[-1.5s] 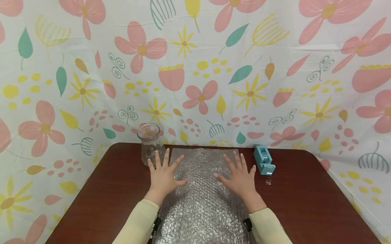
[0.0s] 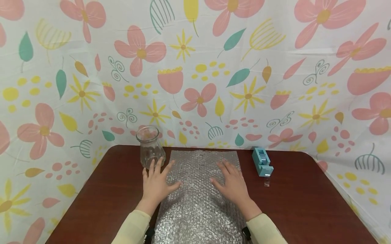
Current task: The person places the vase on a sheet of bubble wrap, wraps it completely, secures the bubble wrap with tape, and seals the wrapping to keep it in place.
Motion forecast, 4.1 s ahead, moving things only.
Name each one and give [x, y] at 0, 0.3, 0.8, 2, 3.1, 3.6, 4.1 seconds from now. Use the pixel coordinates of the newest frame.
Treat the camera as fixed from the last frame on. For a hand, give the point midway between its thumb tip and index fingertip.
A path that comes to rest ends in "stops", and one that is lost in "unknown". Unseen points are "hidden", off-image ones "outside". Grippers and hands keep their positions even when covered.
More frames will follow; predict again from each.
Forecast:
left hand: [183, 172] [179, 171] [165, 167] [151, 148] [156, 148] [155, 150] [152, 151]
right hand: [221, 172] [218, 175] [214, 183] [208, 193] [203, 197] [204, 196] [205, 193]

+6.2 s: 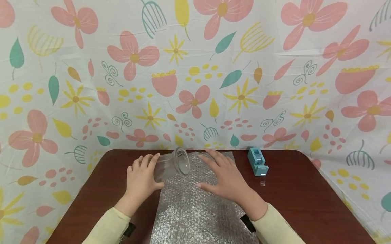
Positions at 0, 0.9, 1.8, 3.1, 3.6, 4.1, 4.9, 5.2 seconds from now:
clear glass vase: [167, 166] [177, 175] [179, 178] [191, 179] [192, 183] [193, 191] [196, 208] [197, 210]
left hand: [168, 169] [182, 178] [190, 182] [200, 181] [195, 188] [198, 194] [203, 211] [205, 214]
right hand: [205, 169] [194, 174] [194, 182] [205, 180] [205, 184] [207, 192] [210, 209] [213, 212]

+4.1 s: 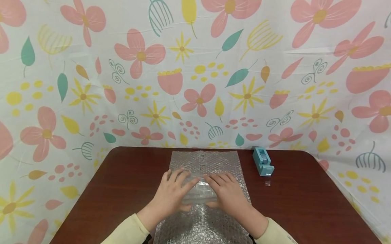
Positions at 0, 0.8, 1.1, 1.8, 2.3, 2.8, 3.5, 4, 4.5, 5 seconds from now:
clear glass vase: [198, 190] [200, 207] [201, 209] [203, 216] [203, 217] [202, 214] [202, 210] [201, 210] [200, 207] [199, 206]
left hand: [202, 193] [207, 210] [209, 213] [209, 218] [209, 218] [208, 216] [207, 210] [209, 224] [211, 235] [209, 236]
right hand: [211, 191] [214, 208] [217, 211] [215, 217] [215, 216] [214, 214] [213, 209] stops

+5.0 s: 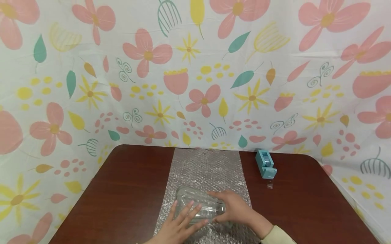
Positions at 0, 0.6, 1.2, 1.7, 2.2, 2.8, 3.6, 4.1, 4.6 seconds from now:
bubble wrap sheet: [205, 199] [207, 197] [206, 195] [206, 193] [206, 192] stops
left hand: [211, 236] [209, 230] [205, 221] [206, 220] [205, 217] [207, 211] [207, 203] [207, 202] [207, 205]
right hand: [215, 207] [216, 205] [215, 207] [214, 205] [217, 202] [216, 221] [212, 204] [212, 200] [212, 199]

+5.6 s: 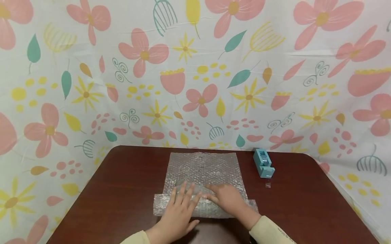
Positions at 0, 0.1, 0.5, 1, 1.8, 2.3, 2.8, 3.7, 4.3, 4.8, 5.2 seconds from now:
clear glass vase: [201, 199] [202, 198] [201, 198] [199, 208] [201, 205] [201, 203] [201, 203] [199, 213] [200, 210] stops
bubble wrap sheet: [204, 189] [204, 188] [203, 188] [201, 195] [202, 194] [203, 192] [203, 192] [203, 201] stops
left hand: [207, 208] [207, 207] [204, 201] [203, 212] [204, 207] [203, 204] [203, 203] [200, 213] [200, 208] [193, 211] [194, 208]
right hand: [210, 190] [210, 189] [210, 189] [208, 196] [210, 189] [215, 208] [215, 208] [210, 213] [212, 209] [208, 212] [209, 208]

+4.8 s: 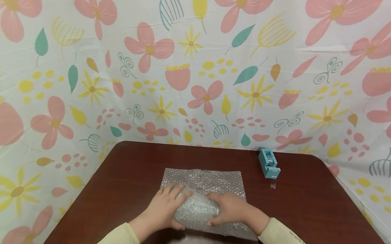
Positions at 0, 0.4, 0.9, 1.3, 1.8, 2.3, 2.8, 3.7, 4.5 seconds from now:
left hand: [195, 209] [196, 206] [196, 203] [197, 201] [197, 201] [196, 204] [197, 201] [211, 212] [211, 208]
right hand: [210, 211] [211, 207] [210, 201] [214, 192] [217, 184] [221, 212] [219, 204] stops

